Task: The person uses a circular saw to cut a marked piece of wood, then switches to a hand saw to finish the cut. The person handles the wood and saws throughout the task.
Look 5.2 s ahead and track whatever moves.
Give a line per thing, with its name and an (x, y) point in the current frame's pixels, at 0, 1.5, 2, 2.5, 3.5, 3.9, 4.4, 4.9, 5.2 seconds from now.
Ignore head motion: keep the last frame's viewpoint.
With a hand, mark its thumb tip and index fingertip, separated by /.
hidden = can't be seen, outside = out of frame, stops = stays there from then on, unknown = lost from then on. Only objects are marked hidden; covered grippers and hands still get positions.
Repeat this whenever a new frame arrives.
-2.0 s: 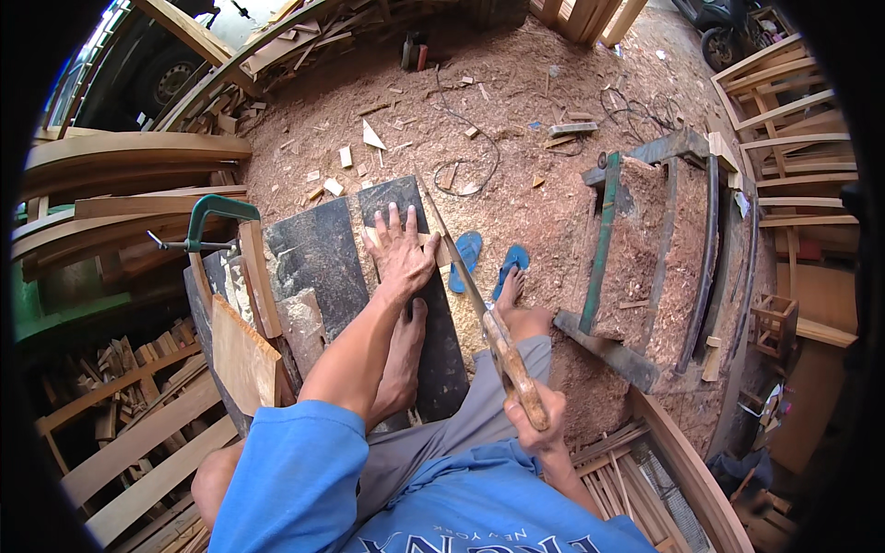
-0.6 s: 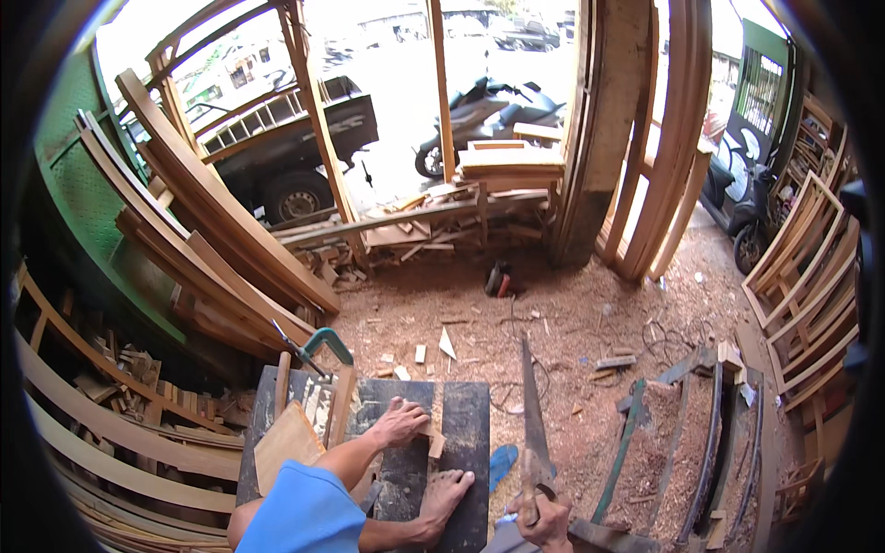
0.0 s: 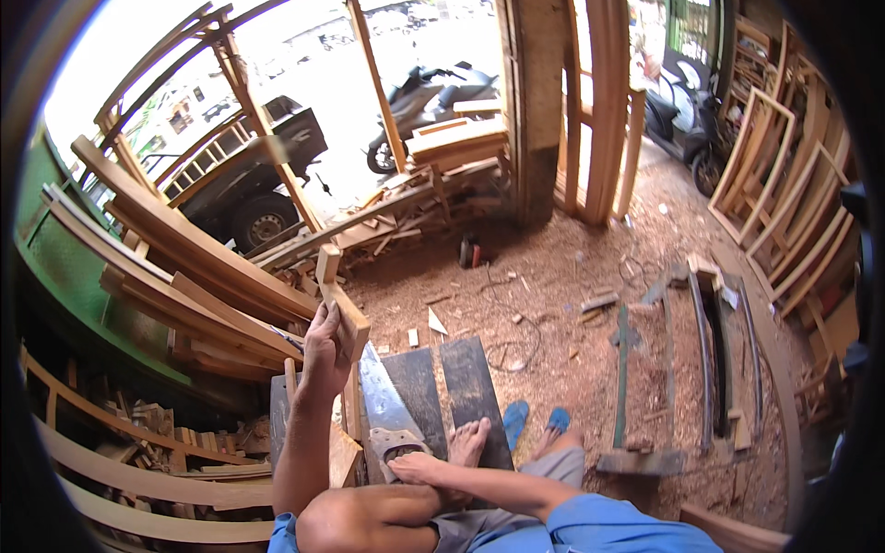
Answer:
hand saw with wooden handle: (386, 412) (523, 309) (523, 309) hidden hidden hidden hidden hidden hidden
notched wooden wedge piece: (344, 310) (379, 221) (601, 306) (521, 292) (582, 193) (617, 176) (618, 177) (625, 159) (626, 171)
notched wooden wedge piece: (740, 429) (740, 429) (731, 423) (735, 312) (721, 269) (742, 270) (724, 262) (706, 279) (703, 293)
left hand: (330, 306)/(341, 298) (553, 406)/(555, 391) (602, 292)/(599, 297) (531, 284)/(526, 285) (588, 190)/(587, 195) (624, 172)/(623, 179) (626, 175)/(626, 182) (631, 158)/(630, 162) (630, 164)/(632, 174)
right hand: (399, 475)/(394, 468) (686, 448)/(703, 437) (729, 434)/(741, 418) (744, 311)/(753, 311) (728, 281)/(738, 285) (740, 276)/(748, 281) (745, 277)/(747, 267) (724, 283)/(722, 288) (719, 298)/(718, 303)

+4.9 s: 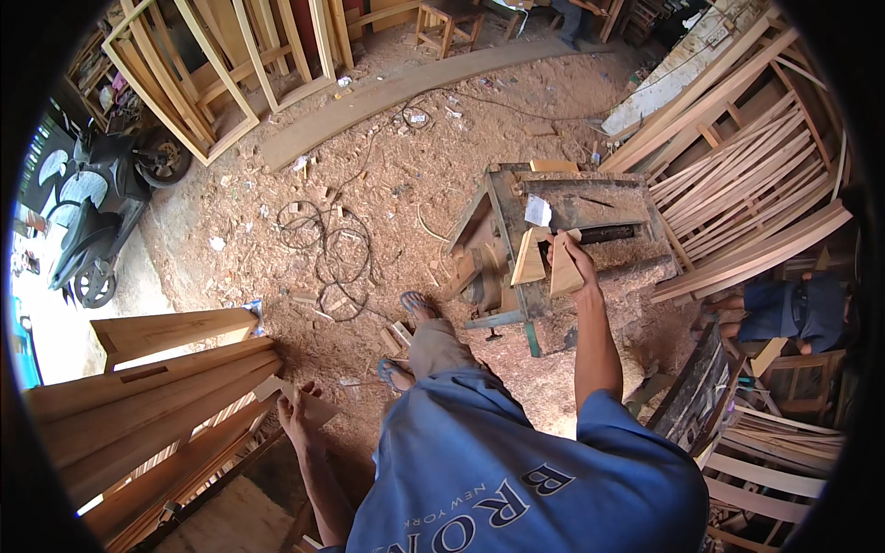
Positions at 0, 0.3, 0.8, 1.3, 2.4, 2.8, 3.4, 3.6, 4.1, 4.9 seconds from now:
notched wooden wedge piece: (301, 402) (323, 391) (355, 287) (402, 265) (538, 252) (537, 256) (482, 99) (468, 73) (440, 22) (474, 27)
notched wooden wedge piece: (563, 267) (541, 258) (535, 263) (525, 263) (531, 259) (533, 262) (482, 122) (465, 100) (434, 51) (464, 46)
notched wooden wedge piece: (530, 257) (530, 257) (530, 257) (530, 257) (525, 255) (524, 260) (474, 110) (459, 87) (432, 37) (467, 38)
left hand: (296, 392)/(295, 386) (305, 391)/(314, 379) (330, 303)/(342, 299) (390, 275)/(392, 275) (349, 351)/(349, 350) (318, 440)/(321, 439) (302, 248)/(301, 251) (295, 232)/(293, 235) (421, 57)/(418, 65) (457, 38)/(455, 45)
right hand: (566, 237)/(555, 233) (544, 232)/(544, 230) (545, 236)/(556, 238) (559, 242)/(558, 252) (524, 252)/(542, 256) (528, 255)/(542, 256) (469, 126)/(483, 125) (451, 105)/(464, 110) (424, 48)/(432, 54) (491, 37)/(498, 44)

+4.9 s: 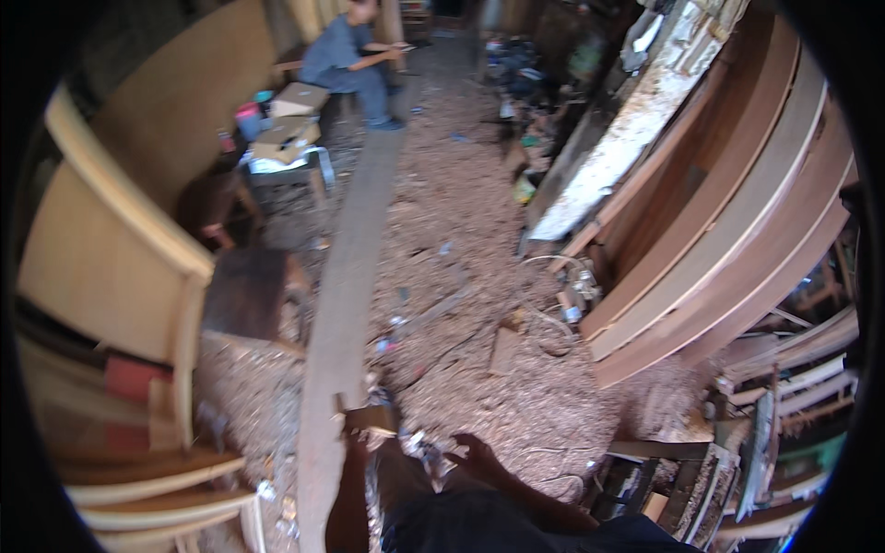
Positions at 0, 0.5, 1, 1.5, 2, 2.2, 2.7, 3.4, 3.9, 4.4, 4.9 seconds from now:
notched wooden wedge piece: (366, 418) (341, 342) (338, 328) hidden hidden hidden hidden hidden hidden hidden hidden
notched wooden wedge piece: (366, 418) (341, 357) (337, 330) hidden hidden hidden hidden hidden hidden hidden hidden
notched wooden wedge piece: (365, 420) (338, 352) (335, 331) hidden hidden hidden hidden hidden hidden hidden hidden
reddish sandpaper sheet: hidden hidden hidden hidden hidden hidden hidden hidden (545, 86) (524, 26) (514, 43)
left hand: (346, 419)/(347, 415) (329, 342)/(325, 352) (370, 360)/(366, 368) (365, 239)/(362, 241) (392, 110)/(392, 114) (392, 104)/(391, 110) (397, 90)/(392, 94) (412, 53)/(415, 56) (433, 47)/(430, 50) (522, 24)/(524, 27) (514, 42)/(517, 45)
right hand: (446, 458)/(454, 439) (491, 415)/(511, 405) (483, 377)/(497, 376) (481, 239)/(487, 234) (492, 205)/(496, 209) (490, 181)/(492, 183) (503, 93)/(506, 94) (536, 106)/(534, 109) (544, 86)/(547, 86) (520, 28)/(523, 24) (474, 78)/(472, 84)

